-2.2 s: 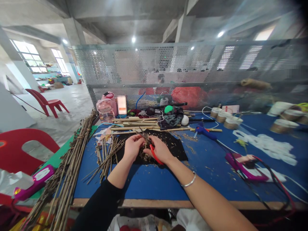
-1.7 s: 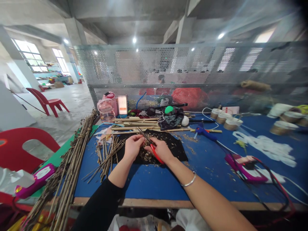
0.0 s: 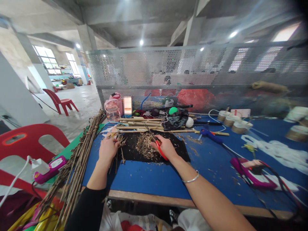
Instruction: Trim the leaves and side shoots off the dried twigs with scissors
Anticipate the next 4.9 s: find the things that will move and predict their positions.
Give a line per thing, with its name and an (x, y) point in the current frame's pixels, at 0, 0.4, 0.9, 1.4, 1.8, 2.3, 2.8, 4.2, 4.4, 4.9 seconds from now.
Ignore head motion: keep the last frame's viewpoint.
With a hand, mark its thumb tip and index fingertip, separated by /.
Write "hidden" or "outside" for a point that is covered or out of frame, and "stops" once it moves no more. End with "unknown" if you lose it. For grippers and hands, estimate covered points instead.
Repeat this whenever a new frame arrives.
red-handled scissors: (157, 142) (157, 142) (162, 139) (161, 139) (161, 136) (166, 134) (166, 134) (156, 141) (156, 142) (153, 143)
short dried twig: hidden (116, 148) (146, 152) (149, 138) (157, 140) (158, 143) (159, 147) (151, 140) (150, 141) (148, 142)
left hand: (119, 142)/(118, 142) (115, 144)/(116, 145) (150, 137)/(148, 133) (148, 132)/(146, 133) (150, 134)/(148, 134) (158, 144)/(159, 146) (162, 150)/(160, 153) (154, 140)/(155, 137) (153, 140)/(154, 136) (150, 139)/(150, 135)
right hand: (152, 143)/(153, 138) (152, 143)/(153, 138) (156, 137)/(156, 135) (155, 142)/(155, 135) (154, 140)/(155, 137) (159, 136)/(160, 133) (157, 138)/(160, 132) (149, 145)/(153, 134) (149, 146)/(152, 136) (148, 147)/(151, 138)

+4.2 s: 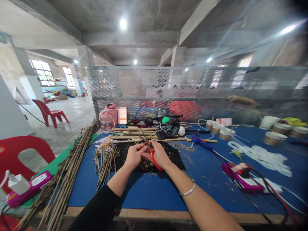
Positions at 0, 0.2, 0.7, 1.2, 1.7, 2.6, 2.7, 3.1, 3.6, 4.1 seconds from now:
short dried twig: (145, 148) (145, 149) (143, 151) (143, 150) (142, 151) (141, 154) (141, 154) (139, 149) (143, 148) (144, 146)
left hand: (148, 148)/(149, 145) (148, 148)/(149, 144) (145, 148)/(145, 144) (144, 147)/(144, 143) (143, 147)/(144, 147) (143, 145)/(142, 146) (143, 145)/(142, 147) (140, 143)/(140, 145) (144, 145)/(146, 146) (143, 144)/(145, 145)
right hand: (144, 154)/(147, 142) (144, 155)/(146, 145) (142, 156)/(146, 146) (143, 154)/(144, 148) (142, 155)/(145, 147) (144, 154)/(144, 149) (143, 154)/(144, 150) (143, 155)/(144, 148) (145, 151)/(147, 143) (146, 148)/(147, 143)

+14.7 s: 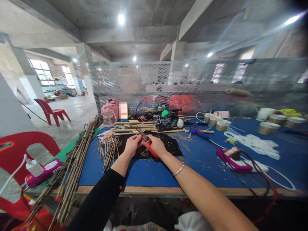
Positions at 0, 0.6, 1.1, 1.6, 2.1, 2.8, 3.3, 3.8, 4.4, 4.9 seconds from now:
red-handled scissors: (147, 141) (147, 141) (147, 142) (147, 143) (147, 143) (150, 140) (151, 140) (151, 140) (158, 134) (152, 137)
short dried twig: (141, 138) (140, 138) (140, 138) (139, 137) (140, 138) (119, 133) hidden hidden hidden hidden
short dried twig: hidden hidden hidden hidden hidden hidden hidden (114, 135) (143, 122) (147, 145)
left hand: (143, 135)/(143, 137) (143, 135)/(142, 136) (142, 135)/(142, 137) (141, 135)/(141, 137) (141, 136)/(141, 138) (126, 135)/(127, 134) unknown
right hand: (143, 143)/(144, 139) (141, 145)/(144, 138) (142, 144)/(144, 140) (142, 146)/(145, 138) (142, 145)/(144, 141) (146, 141)/(148, 138) (146, 141)/(148, 137) (146, 141)/(148, 137) (153, 132)/(154, 131) (147, 140)/(148, 134)

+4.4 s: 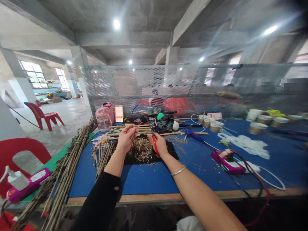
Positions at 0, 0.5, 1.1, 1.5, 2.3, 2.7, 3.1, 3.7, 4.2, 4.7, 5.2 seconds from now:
red-handled scissors: (154, 138) (148, 141) (146, 144) stops
short dried twig: (139, 126) (142, 150) (145, 155) (144, 154) (143, 155) (143, 154) (143, 154) (142, 153) (142, 152) stops
left hand: (134, 128)/(133, 125) (144, 142)/(142, 138) (147, 152)/(148, 140) (145, 150)/(147, 142) (145, 147)/(144, 141) (144, 145)/(144, 140) (144, 145)/(143, 139) (143, 143)/(142, 139) (142, 143)/(142, 139) (141, 142)/(141, 139) (142, 142)/(142, 142)
right hand: (149, 136)/(150, 135) (142, 144)/(144, 138) (142, 147)/(143, 142) (141, 149)/(143, 141) (141, 148)/(143, 141) (141, 148)/(143, 141) (141, 147)/(142, 142) stops

